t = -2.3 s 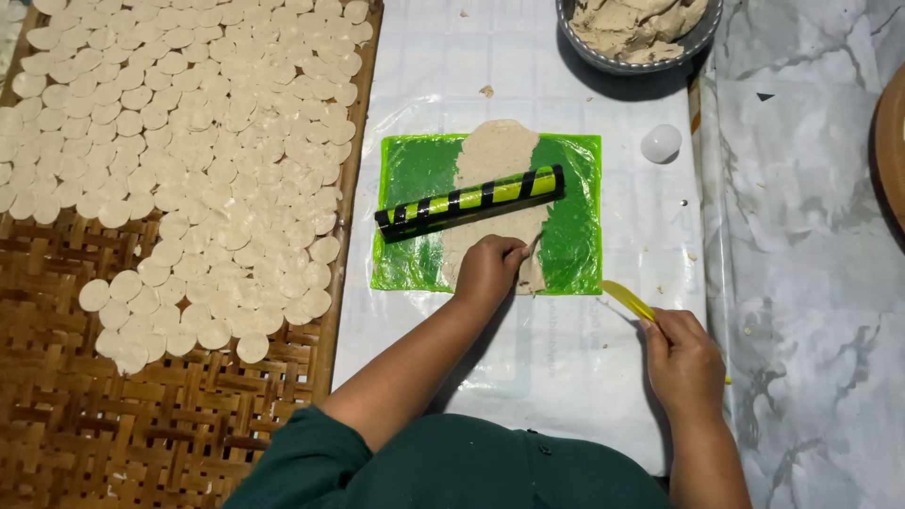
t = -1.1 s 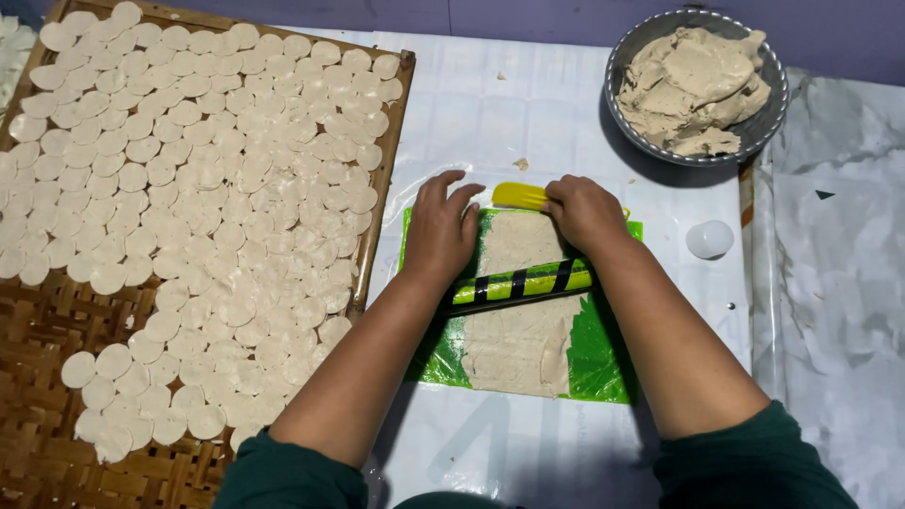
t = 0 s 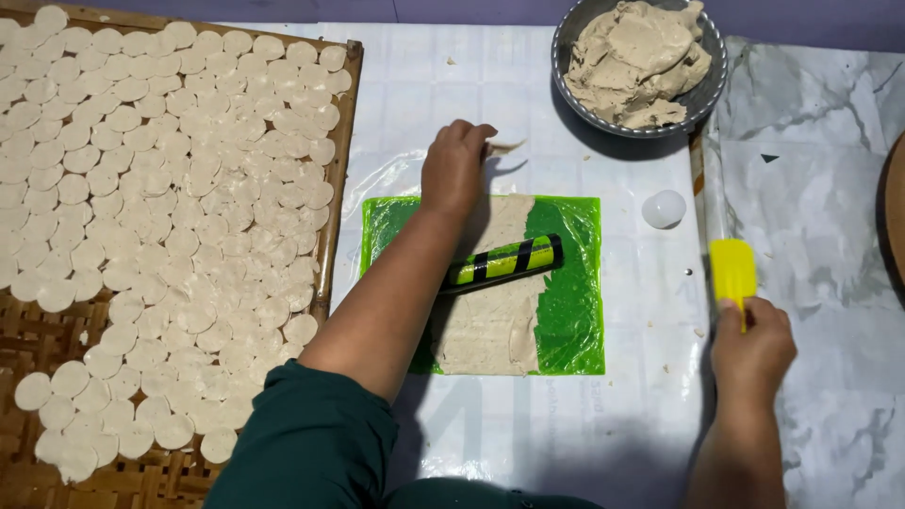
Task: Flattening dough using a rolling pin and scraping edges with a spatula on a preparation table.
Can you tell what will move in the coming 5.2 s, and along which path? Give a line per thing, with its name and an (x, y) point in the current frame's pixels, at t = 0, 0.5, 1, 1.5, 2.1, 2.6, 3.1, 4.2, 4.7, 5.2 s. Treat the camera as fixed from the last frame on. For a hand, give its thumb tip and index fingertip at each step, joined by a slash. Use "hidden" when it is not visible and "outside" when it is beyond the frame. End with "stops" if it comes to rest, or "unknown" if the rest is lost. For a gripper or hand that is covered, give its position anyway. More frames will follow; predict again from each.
green and black striped rolling pin: (474, 271) (474, 271) (464, 277) (532, 336) (535, 313) (535, 306) (524, 263) (526, 207) (534, 209) (535, 231)
yellow plastic spatula: (737, 300) (788, 331) (788, 340) (799, 358) stops
left hand: (489, 148)/(490, 130) (532, 312)/(526, 297) (467, 287)/(447, 247) (502, 353)/(506, 311) (499, 274)/(491, 239) (495, 268)/(495, 241) (482, 223)/(472, 185) (489, 157)/(469, 125) (498, 206)/(471, 160) (490, 252)/(485, 211)
right hand: (732, 307)/(741, 308) (770, 337)/(790, 341) (765, 345)/(817, 359) (576, 350)/(547, 307) (560, 276)/(570, 241) (569, 298)/(584, 269) (551, 222)/(563, 187) (554, 156)/(563, 131) (554, 219)/(579, 172) (575, 264)/(572, 219)

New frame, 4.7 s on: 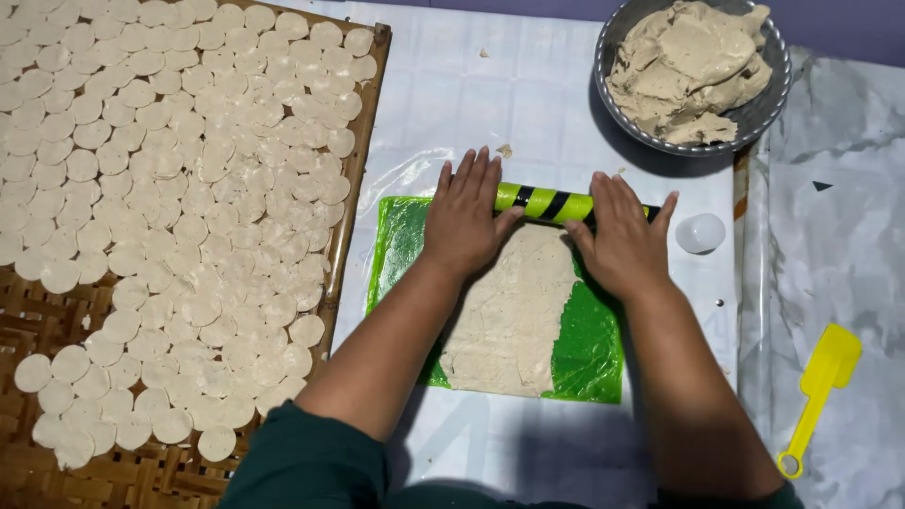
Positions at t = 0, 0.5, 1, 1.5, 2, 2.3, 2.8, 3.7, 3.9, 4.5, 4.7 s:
green and black striped rolling pin: (554, 206) (554, 228) (539, 307) (526, 351) (521, 396) (542, 270) (543, 209) (560, 190) (556, 180) (501, 214) (490, 237)
yellow plastic spatula: (820, 392) (820, 392) (820, 392) (820, 392) (820, 392) (820, 392) (820, 392) (820, 392) (825, 343) (822, 358) (830, 276)
left hand: (516, 200)/(492, 148) (504, 247)/(502, 204) (510, 228)/(482, 179) (490, 331)/(475, 283) (448, 405)/(471, 370) (463, 279)/(487, 245) (508, 173)/(490, 130) (530, 168)/(517, 144) (519, 196)/(526, 158) (469, 224)/(478, 185) (461, 248)/(469, 210)
right hand: (573, 218)/(605, 170) (591, 267)/(594, 221) (572, 246)/(590, 209) (558, 347)/(570, 301) (577, 429)/(564, 380) (595, 306)/(593, 267) (580, 186)/(594, 161) (652, 225)/(671, 193) (795, 341)/(831, 339) (798, 353)/(840, 342) (816, 286)/(839, 281)

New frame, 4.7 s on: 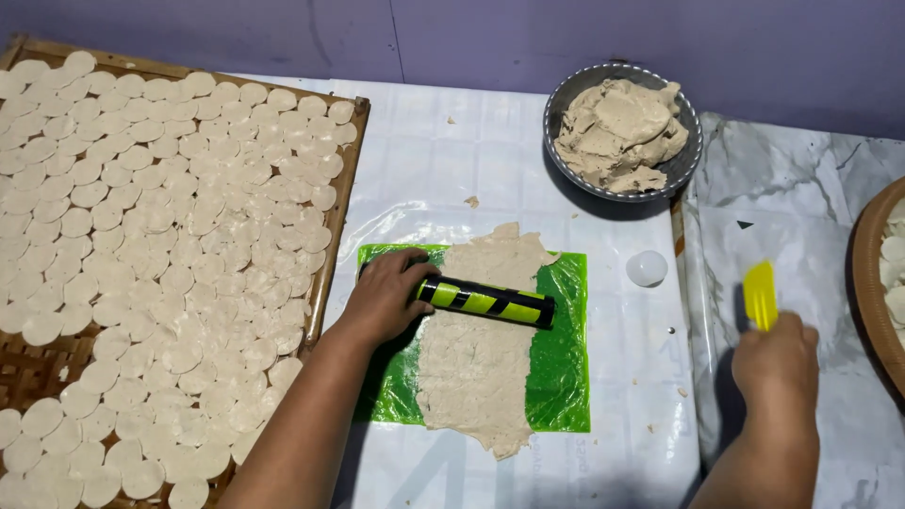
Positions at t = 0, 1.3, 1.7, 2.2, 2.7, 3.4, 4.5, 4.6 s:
yellow plastic spatula: (765, 320) (654, 110) (622, 98) (636, 97) (597, 110) (617, 108) (626, 87) (617, 81)
grey bowl of dough: (622, 131) (616, 120) (613, 118) (612, 115) stops
lump of beige dough: hidden hidden hidden hidden hidden (618, 68) (557, 72) (557, 72)
left hand: (431, 308)/(437, 272) (570, 169)/(543, 116) (566, 165)/(531, 119) (567, 157)/(535, 115) (569, 155)/(532, 116) (571, 162)/(532, 122) (576, 166)/(532, 113) (576, 169)/(531, 116)
right hand: (758, 329)/(778, 323) (641, 109)/(651, 120) (621, 112)/(635, 110) (611, 91)/(624, 121) (597, 90)/(606, 127) (619, 94)/(632, 120) (629, 82)/(645, 87) (601, 83)/(637, 85)

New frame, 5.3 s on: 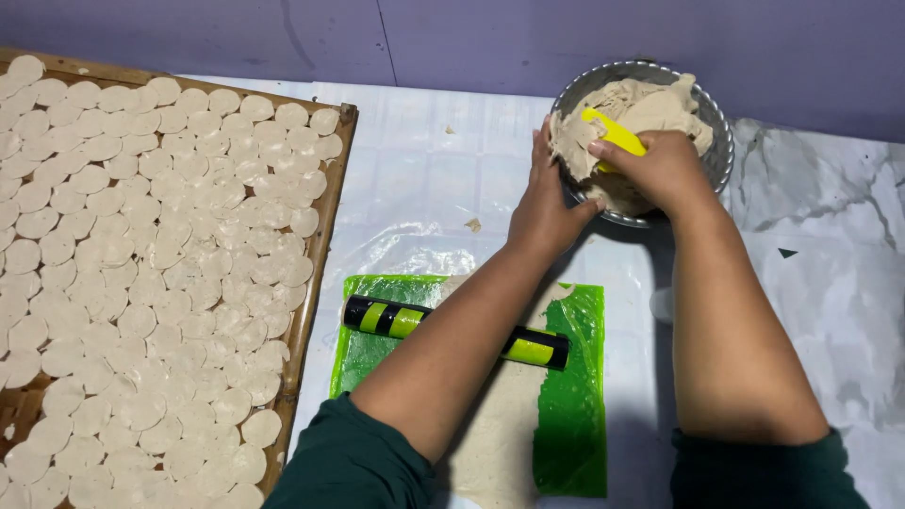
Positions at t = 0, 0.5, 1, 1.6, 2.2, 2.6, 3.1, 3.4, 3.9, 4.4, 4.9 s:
green and black striped rolling pin: (455, 332) (455, 332) (471, 327) (471, 310) (567, 378) (559, 397) (565, 355) (563, 381) (571, 389) (564, 425) (568, 481)
yellow plastic spatula: (632, 144) (665, 411) (607, 448) (858, 469) outside stops
grey bowl of dough: (641, 143) (663, 174) stops
lump of beige dough: (575, 141) (609, 411) (582, 462) (604, 496) (604, 496) (604, 496) (604, 496) (604, 496) hidden hidden hidden
left hand: (601, 205)/(537, 124) (615, 437)/(591, 360) (524, 352)/(517, 312) (473, 345)/(468, 303) (543, 417)/(540, 373) (523, 406)/(520, 363) (519, 310)/(503, 256) (516, 362)/(507, 310) (532, 331)/(513, 276) (518, 410)/(508, 351) (494, 505)/(511, 462)
right hand: (595, 150)/(617, 162) (623, 398)/(655, 417) (612, 468)/(587, 404) (846, 484)/(858, 437) (627, 429)/(622, 382) (600, 416)/(626, 368) (609, 317)/(618, 280) (609, 369)/(626, 327) (635, 333)/(660, 298) (624, 406)/(628, 361) outside/(640, 480)

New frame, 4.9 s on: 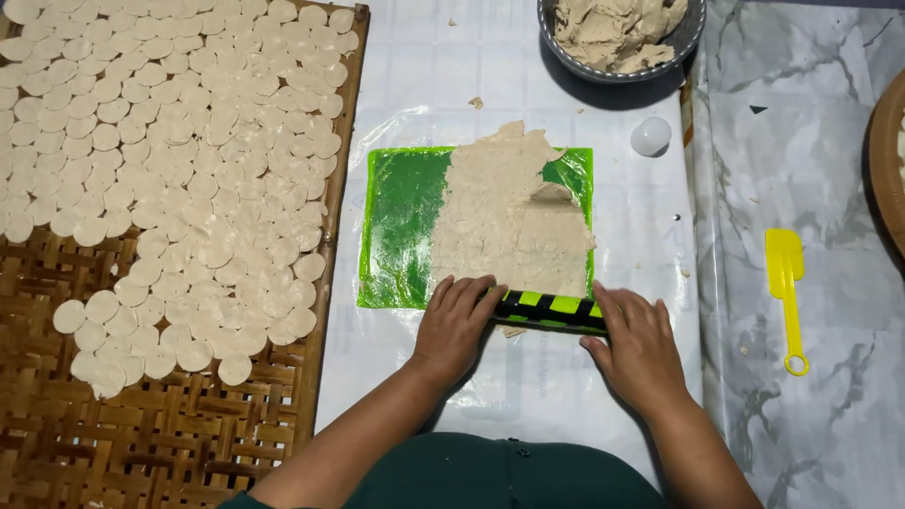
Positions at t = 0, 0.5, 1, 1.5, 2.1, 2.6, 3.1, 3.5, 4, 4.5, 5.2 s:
green and black striped rolling pin: (549, 311) (540, 193) (536, 178) (524, 244) (532, 194) (522, 212) (527, 196) (525, 193) (528, 152) (524, 187) (524, 155)
left hand: (484, 315)/(497, 280) (469, 192)/(494, 169) (491, 196)/(500, 159) (482, 244)/(484, 207) (491, 149)/(478, 111) (483, 185)/(472, 146) (494, 161)/(471, 121) (488, 203)/(474, 162) (491, 119)/(481, 92) (494, 181)/(479, 141) (471, 125)/(468, 97)
right hand: (583, 334)/(600, 280) (590, 229)/(585, 181) (580, 208)/(581, 156) (556, 272)/(581, 227) (570, 151)/(601, 118) (558, 199)/(593, 167) (567, 195)/(584, 172) (540, 207)/(574, 165) (546, 117)/(571, 92) (541, 197)/(582, 151) (561, 196)/(571, 162)

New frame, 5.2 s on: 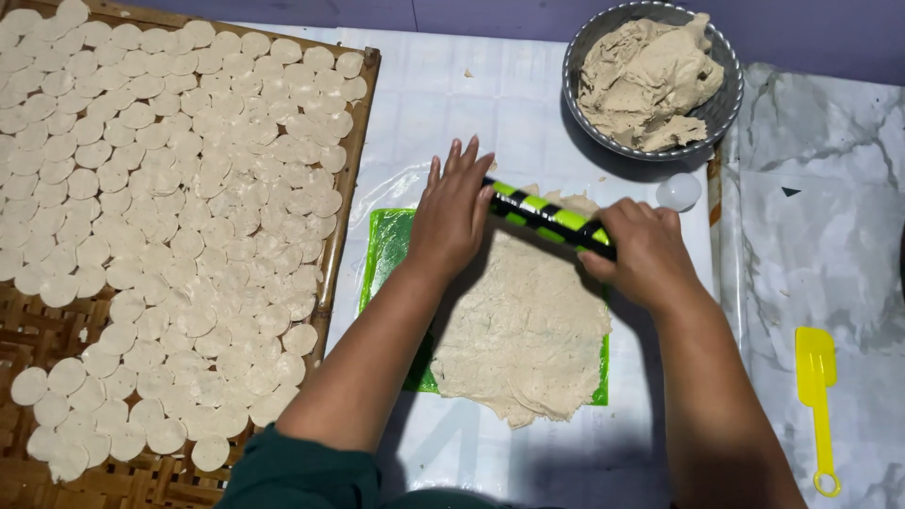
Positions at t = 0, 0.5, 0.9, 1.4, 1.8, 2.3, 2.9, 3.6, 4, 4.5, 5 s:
green and black striped rolling pin: (546, 219) (530, 298) (522, 255) (526, 286) (530, 218) (521, 209) (532, 335) (540, 370) (541, 409) (571, 349) (569, 375)
left hand: (490, 186)/(489, 153) (474, 273)/(464, 239) (483, 203)/(467, 161) (473, 266)/(457, 223) (483, 147)/(459, 110) (402, 156)/(390, 122) (493, 261)/(460, 212) (496, 344)/(481, 298) (486, 419)/(482, 374) (524, 352)/(517, 320) (533, 349)/(515, 295)
right hand: (583, 264)/(595, 228) (548, 303)/(574, 260) (548, 231)/(576, 185) (532, 305)/(573, 255) (559, 164)/(572, 142) (560, 249)/(572, 210) (568, 279)/(583, 247) (573, 358)/(605, 314) (585, 430)/(605, 385) (616, 378)/(624, 336) (622, 358)/(649, 321)

